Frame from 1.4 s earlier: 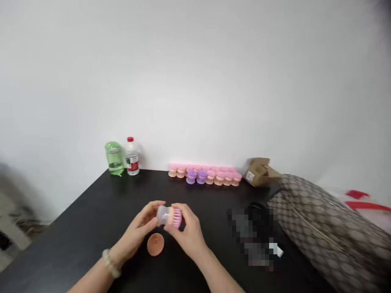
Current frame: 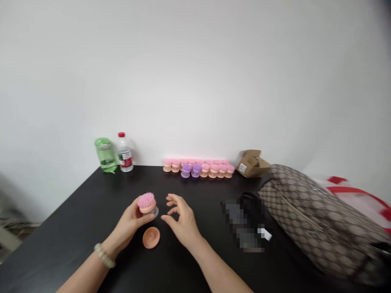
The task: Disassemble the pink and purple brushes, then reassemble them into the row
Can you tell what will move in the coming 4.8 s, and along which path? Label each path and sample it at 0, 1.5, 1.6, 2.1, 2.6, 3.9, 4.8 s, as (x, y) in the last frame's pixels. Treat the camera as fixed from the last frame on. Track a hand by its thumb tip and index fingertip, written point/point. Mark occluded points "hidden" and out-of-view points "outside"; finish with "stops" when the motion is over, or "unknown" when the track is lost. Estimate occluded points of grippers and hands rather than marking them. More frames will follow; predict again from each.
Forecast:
pink bristle brush head: (146, 202) (139, 205) (132, 201) (140, 207) (145, 212) (141, 224) (149, 213)
clear plastic brush reservoir: (153, 212) (153, 206) (145, 200) (152, 209) (159, 214) (151, 219) (161, 211)
peach brush cap: (152, 238) (152, 238) (152, 238) (169, 216) (167, 214) (159, 219) (165, 209)
left hand: (156, 213)/(153, 197) (145, 202)/(146, 201) (139, 197)/(140, 197) (148, 207)/(148, 203) (154, 215)/(153, 207) (152, 206)/(156, 220) (158, 218)/(155, 207)
right hand: (164, 217)/(166, 197) (158, 227)/(160, 202) (153, 242)/(151, 215) (168, 224)/(165, 210) (159, 225)/(165, 206) (166, 219)/(152, 215) (164, 207)/(164, 200)

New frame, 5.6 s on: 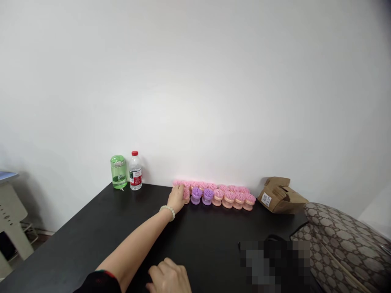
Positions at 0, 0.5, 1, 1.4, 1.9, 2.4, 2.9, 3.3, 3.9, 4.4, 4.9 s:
pink bristle brush head: (250, 199) (250, 199) (250, 199) (250, 199) (248, 198) (219, 220) (155, 239) (160, 243) (154, 251) (151, 252) (152, 242)
clear plastic brush reservoir: hidden hidden hidden hidden hidden (209, 224) (145, 241) (149, 244) (145, 247) (139, 253) (128, 230)
peach brush cap: (248, 208) (248, 208) (248, 208) (248, 208) (245, 207) (203, 227) (138, 242) (142, 243) (135, 244) (127, 244) (118, 243)
left hand: (186, 199)/(186, 190) (177, 210)/(177, 198) (144, 242)/(147, 229) (146, 247)/(153, 233) (148, 248)/(153, 231) (150, 249)/(153, 231) (147, 245)/(148, 232) (149, 248)/(150, 235) (146, 248)/(147, 236) (145, 234)/(137, 247) (128, 227)/(130, 228)
right hand: (147, 286)/(151, 283) (151, 285)/(151, 280) (176, 245)/(172, 239) (233, 194)/(235, 188) (241, 194)/(245, 190) (210, 219)/(216, 208) (151, 240)/(152, 230) (154, 236)/(153, 230) (148, 248)/(150, 243) (141, 262)/(147, 245) (154, 253)/(158, 227)

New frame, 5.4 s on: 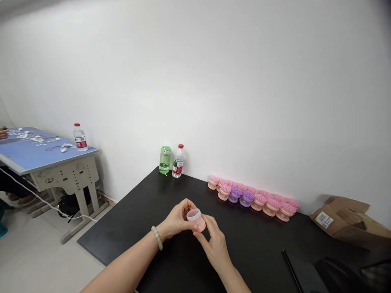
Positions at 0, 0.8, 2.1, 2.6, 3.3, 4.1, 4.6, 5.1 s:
pink bristle brush head: (225, 190) (225, 190) (225, 190) (223, 184) (200, 212) (205, 214) (198, 222) (197, 220)
clear plastic brush reservoir: hidden hidden hidden hidden (190, 213) (199, 213) (193, 213) (188, 214)
peach brush cap: (223, 197) (223, 197) (223, 197) (209, 204) (187, 216) (191, 211) (189, 207) (183, 213)
pink bristle brush head: (196, 220) (193, 221) (173, 182) stops
clear plastic brush reservoir: (194, 216) (175, 201) (165, 176) (165, 179) stops
peach brush cap: (200, 225) (212, 222) (175, 185) (178, 187) stops
left hand: (201, 230)/(195, 212) (178, 198)/(173, 198) (171, 184)/(172, 176) (175, 198)/(177, 183) (190, 223)/(193, 208) (196, 215)/(197, 206) (190, 202)/(194, 205) (185, 198)/(185, 211)
right hand: (196, 229)/(197, 216) (209, 225)/(212, 215) (174, 190)/(177, 179) (219, 186)/(219, 180) (195, 214)/(200, 202) (203, 207)/(198, 212) (198, 212)/(200, 203) (194, 222)/(194, 212)

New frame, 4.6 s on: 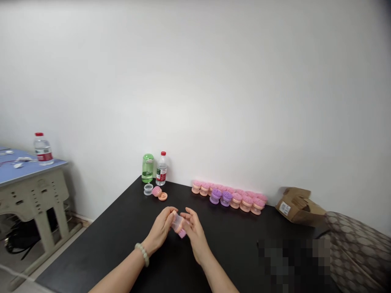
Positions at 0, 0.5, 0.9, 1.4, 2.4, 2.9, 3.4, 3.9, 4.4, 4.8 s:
pink bristle brush head: (183, 230) (182, 229) (184, 228) (179, 226) (170, 221) (157, 211) (146, 202) stops
clear plastic brush reservoir: (177, 222) (173, 223) (166, 208) (169, 215) (148, 209) (144, 205) (141, 202) (137, 199) stops
peach brush cap: (173, 216) (168, 223) (164, 215) (174, 223) (179, 228) (163, 216) (154, 211) stops
purple bristle brush head: (217, 193) (217, 193) (217, 193) (217, 193) (217, 193) (217, 193) (217, 193) (214, 194) (199, 208) (188, 226)
clear plastic brush reservoir: hidden hidden hidden hidden hidden hidden hidden hidden (193, 210) (179, 227)
purple brush cap: (214, 201) (214, 201) (214, 201) (214, 201) (214, 201) (214, 201) (214, 201) (204, 206) (191, 212) (175, 230)
left hand: (174, 211)/(178, 213) (169, 207)/(170, 221) (164, 205)/(163, 209) (178, 226)/(173, 211) (149, 215)/(150, 202) (157, 214)/(157, 200) (150, 205)/(145, 192) (151, 199)/(145, 189) (170, 219)/(170, 201) (185, 242)/(183, 222)
right hand: (182, 220)/(184, 210) (179, 231)/(179, 221) (179, 230)/(182, 221) (176, 229)/(178, 214) (177, 231)/(181, 224) (161, 220)/(163, 207) (158, 223)/(159, 205) (210, 198)/(211, 188) (196, 212)/(198, 201) (183, 227)/(181, 221)

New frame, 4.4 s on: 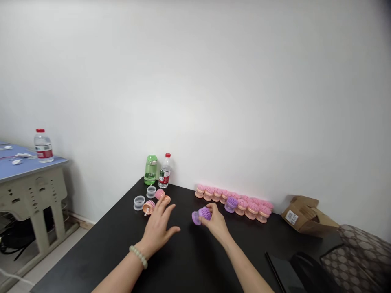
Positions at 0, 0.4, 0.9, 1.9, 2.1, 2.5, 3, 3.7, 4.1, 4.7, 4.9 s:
purple bristle brush head: (205, 214) (194, 235) stops
clear plastic brush reservoir: (199, 216) (186, 236) (190, 237) (188, 236) (192, 236) (192, 236) (192, 236) (191, 235) stops
purple brush cap: (195, 218) (181, 238) (183, 237) (181, 236) (184, 237) (184, 238) (184, 237) (183, 237) stops
left hand: (175, 225)/(176, 206) (192, 251)/(190, 229) (194, 249)/(189, 231) (186, 237)/(188, 231) (187, 237)/(188, 230) (189, 241)/(187, 230) (189, 241)/(188, 230) (187, 238)/(188, 231) stops
right hand: (201, 218)/(203, 206) (191, 236)/(188, 229) (195, 232)/(192, 229) (190, 243)/(195, 223) (195, 231)/(192, 227) (189, 234)/(192, 226) (190, 233)/(191, 227) (189, 240)/(192, 228) (190, 235)/(191, 230) (189, 240)/(193, 228) (189, 242)/(194, 223)

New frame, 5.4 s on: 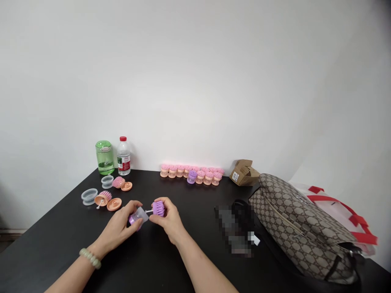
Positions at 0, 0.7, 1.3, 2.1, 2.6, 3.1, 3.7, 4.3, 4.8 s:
purple bristle brush head: (159, 208) (163, 213) hidden hidden (159, 226) (159, 226) (143, 230) (101, 230) (60, 230)
clear plastic brush reservoir: (141, 216) (138, 209) (142, 215) (131, 212) (132, 215) (139, 216) (130, 213) (95, 211) (60, 210)
purple brush cap: (133, 220) (143, 216) (150, 216) (148, 220) (169, 205) (168, 216) (148, 221) (87, 227) (76, 223)
left hand: (141, 216)/(142, 206) (142, 212)/(139, 198) (145, 218)/(147, 211) (129, 198)/(130, 216) (134, 217)/(139, 205) (155, 244)/(158, 211) (150, 241)/(150, 228) (86, 230)/(86, 237) (123, 217)/(123, 213)
right hand: (148, 217)/(155, 203) (153, 219)/(158, 199) (139, 227)/(145, 206) (142, 226)/(144, 212) (165, 206)/(170, 202) (170, 226)/(165, 209) (159, 225)/(156, 208) (160, 222)/(156, 213) (162, 214)/(157, 206)

